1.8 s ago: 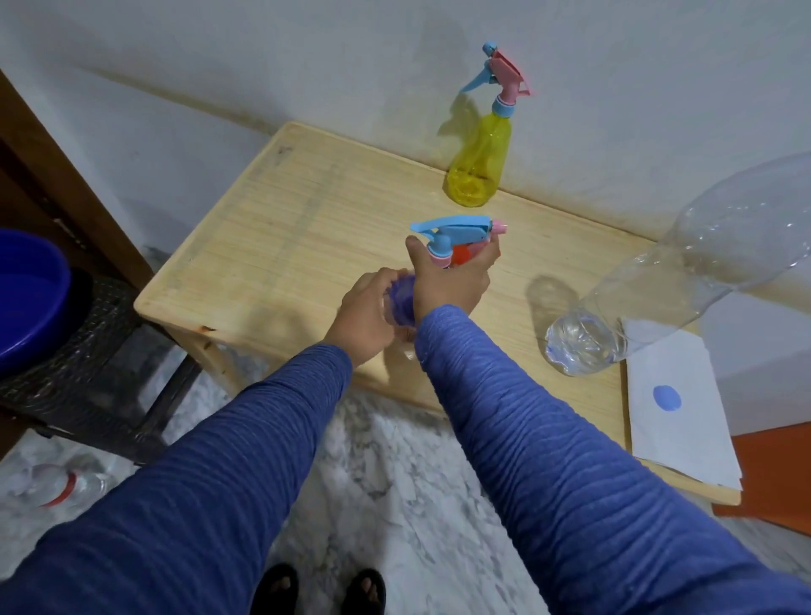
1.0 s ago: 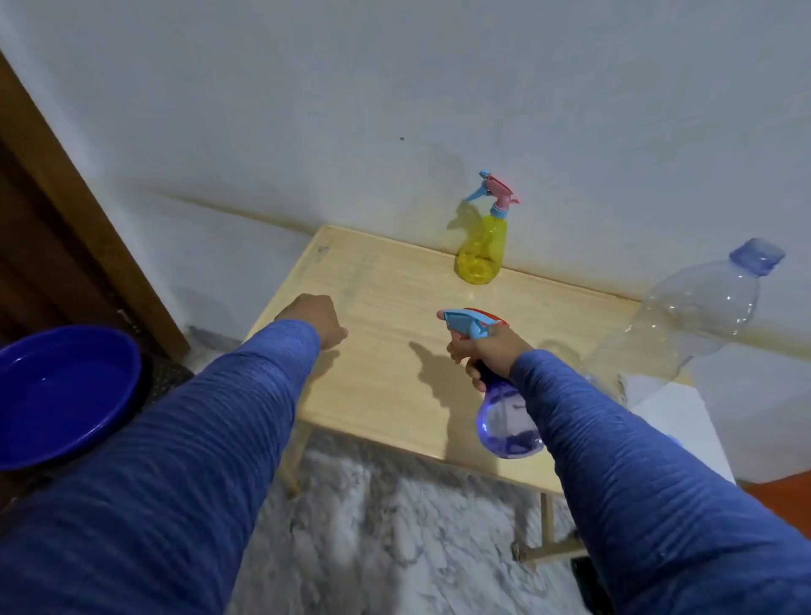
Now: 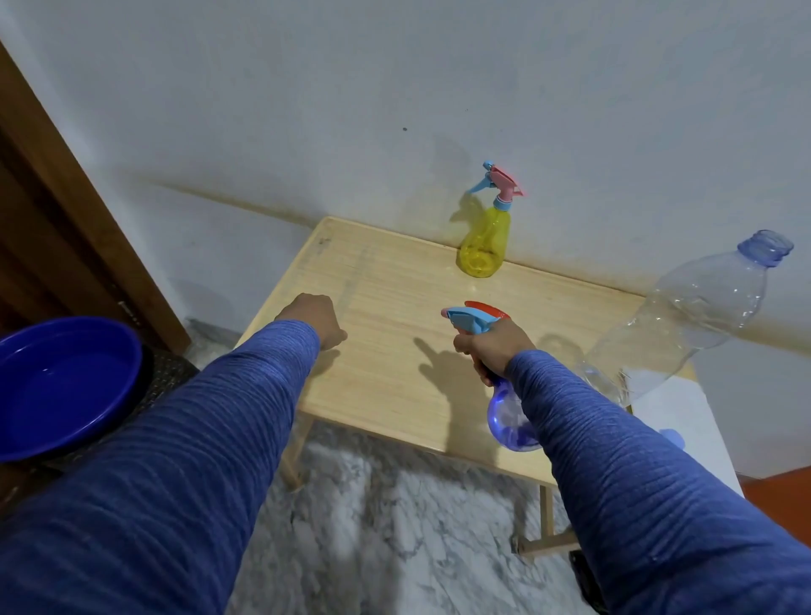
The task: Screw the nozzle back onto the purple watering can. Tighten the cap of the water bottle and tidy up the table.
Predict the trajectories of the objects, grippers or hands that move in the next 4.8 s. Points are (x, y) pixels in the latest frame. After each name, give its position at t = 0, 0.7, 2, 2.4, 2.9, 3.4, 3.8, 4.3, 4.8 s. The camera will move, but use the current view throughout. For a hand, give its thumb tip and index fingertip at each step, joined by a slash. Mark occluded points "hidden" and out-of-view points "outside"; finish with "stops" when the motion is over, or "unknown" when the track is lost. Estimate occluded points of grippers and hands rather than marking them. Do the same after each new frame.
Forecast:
purple spray bottle with blue nozzle: (507, 396) (462, 329) (418, 224) (411, 219) stops
left hand: (339, 330)/(322, 312) (450, 376)/(439, 326) (411, 262)/(400, 231) (409, 250)/(398, 222) (406, 251)/(394, 226) (396, 257)/(379, 247) (404, 251)/(389, 239) (475, 334)/(447, 307) (588, 394)/(549, 363)
right hand: (458, 346)/(464, 347) (444, 274)/(454, 276) (421, 216)/(425, 202) (415, 212)/(419, 199) (409, 219)/(412, 205) (426, 251)/(430, 255) (456, 249)/(466, 250) (522, 333)/(546, 341) (673, 436)/(681, 437)

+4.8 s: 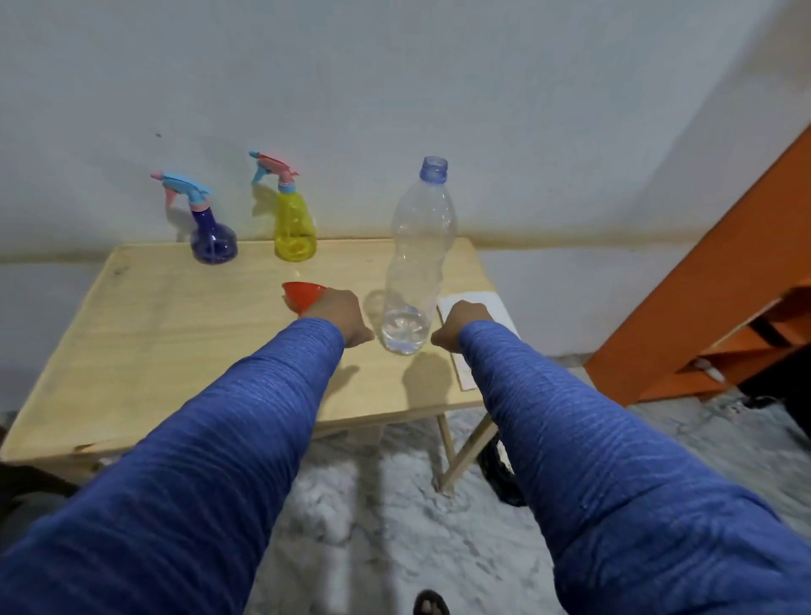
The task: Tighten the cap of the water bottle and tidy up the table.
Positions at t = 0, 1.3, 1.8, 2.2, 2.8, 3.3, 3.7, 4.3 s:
blue bottle cap: hidden (439, 149) (438, 156) (429, 159) (435, 163) (437, 163) (436, 168) (414, 157)
left hand: (375, 326)/(345, 312) (447, 223)/(397, 181) (450, 227)/(406, 185) (445, 228)/(398, 184) (447, 229)/(400, 185) (449, 231)/(402, 185) (452, 263)/(378, 195) (324, 321)/(286, 304)
right hand: (446, 335)/(453, 333) (440, 162)/(428, 133) (416, 170)/(419, 154) (418, 167)/(422, 158) (423, 169)/(413, 154) (421, 172)/(418, 164) (418, 215)/(441, 173) (387, 264)/(412, 232)

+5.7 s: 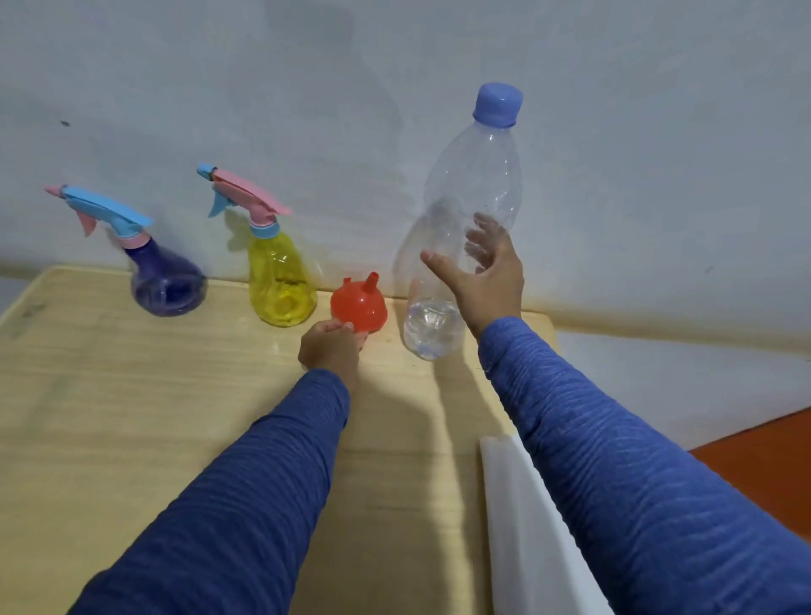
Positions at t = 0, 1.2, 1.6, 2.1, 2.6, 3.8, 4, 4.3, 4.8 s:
blue bottle cap: (498, 104) (495, 88) stops
white paper towel: (539, 539) (539, 539) (539, 539) (539, 539) (539, 539) (565, 530) (565, 520) (583, 498) (358, 339)
left hand: (351, 328)/(346, 322) (359, 345)/(352, 337) (389, 370)/(382, 357) (480, 560)/(468, 521) (505, 568)/(471, 525) (540, 540)/(530, 539) (542, 521)/(511, 471) (557, 479)/(565, 442) (314, 318)/(319, 290)
right hand: (424, 252)/(468, 215) (459, 355)/(472, 348) (515, 417)/(536, 417) outside/(570, 601) outside outside/(557, 611) outside/(577, 600) outside/(659, 551) (385, 389)/(396, 368)

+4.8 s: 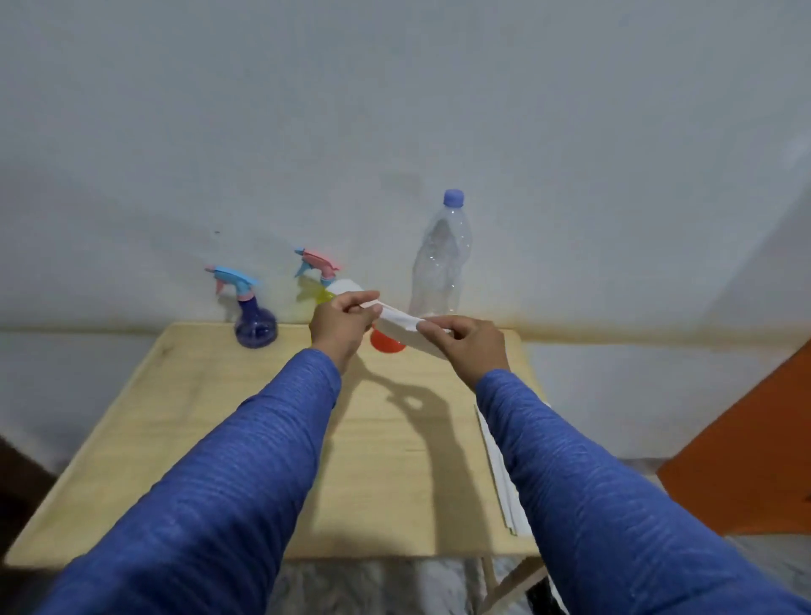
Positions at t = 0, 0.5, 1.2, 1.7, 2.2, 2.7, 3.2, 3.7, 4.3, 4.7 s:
white paper towel: (398, 323) (304, 356) (309, 387) (350, 376) (333, 375) (229, 381) (201, 409) (279, 414) (369, 434) (335, 455)
left hand: (379, 309)/(380, 296) (285, 350)/(283, 339) (293, 378)/(292, 362) (348, 382)/(345, 358) (330, 382)/(328, 358) (223, 390)/(223, 363) (197, 421)/(196, 391) (277, 426)/(274, 396) (368, 449)/(363, 416) (329, 472)/(329, 435)
right hand: (419, 325)/(422, 322) (341, 345)/(331, 336) (323, 374)/(339, 355) (357, 379)/(368, 357) (343, 380)/(352, 358) (233, 388)/(241, 364) (207, 418)/(214, 393) (288, 425)/(292, 399) (379, 447)/(385, 418) (340, 473)/(356, 441)

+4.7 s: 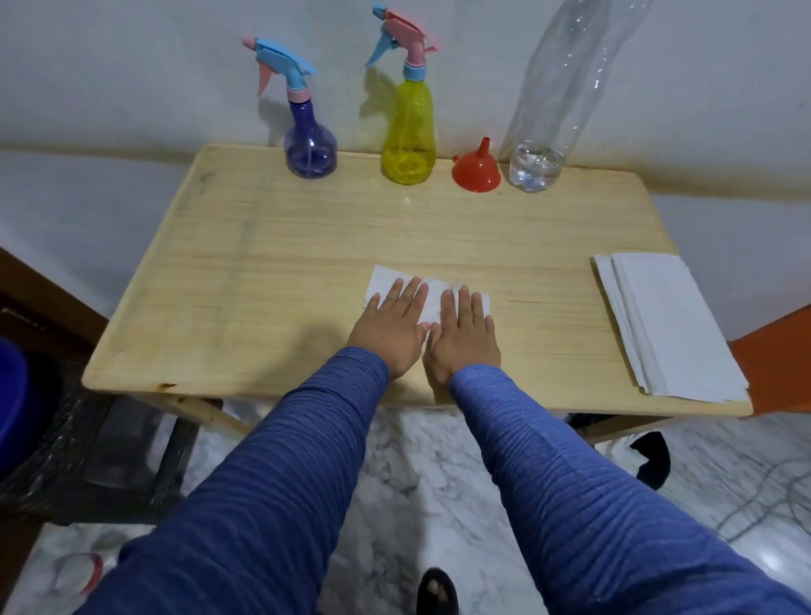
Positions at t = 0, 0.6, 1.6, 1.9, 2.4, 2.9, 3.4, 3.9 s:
white paper towel: (430, 301) (255, 343) (481, 390) (610, 319) outside outside (706, 438) (760, 448)
left hand: (425, 318)/(420, 280) (248, 366)/(247, 323) (459, 385)/(455, 392) (590, 304)/(574, 299) outside outside (704, 437)/(695, 420) (755, 421)/(736, 416)
right hand: (438, 321)/(452, 287) (262, 368)/(281, 327) (511, 385)/(499, 380) (643, 312)/(631, 309) outside outside (723, 445)/(721, 435) (784, 447)/(792, 456)

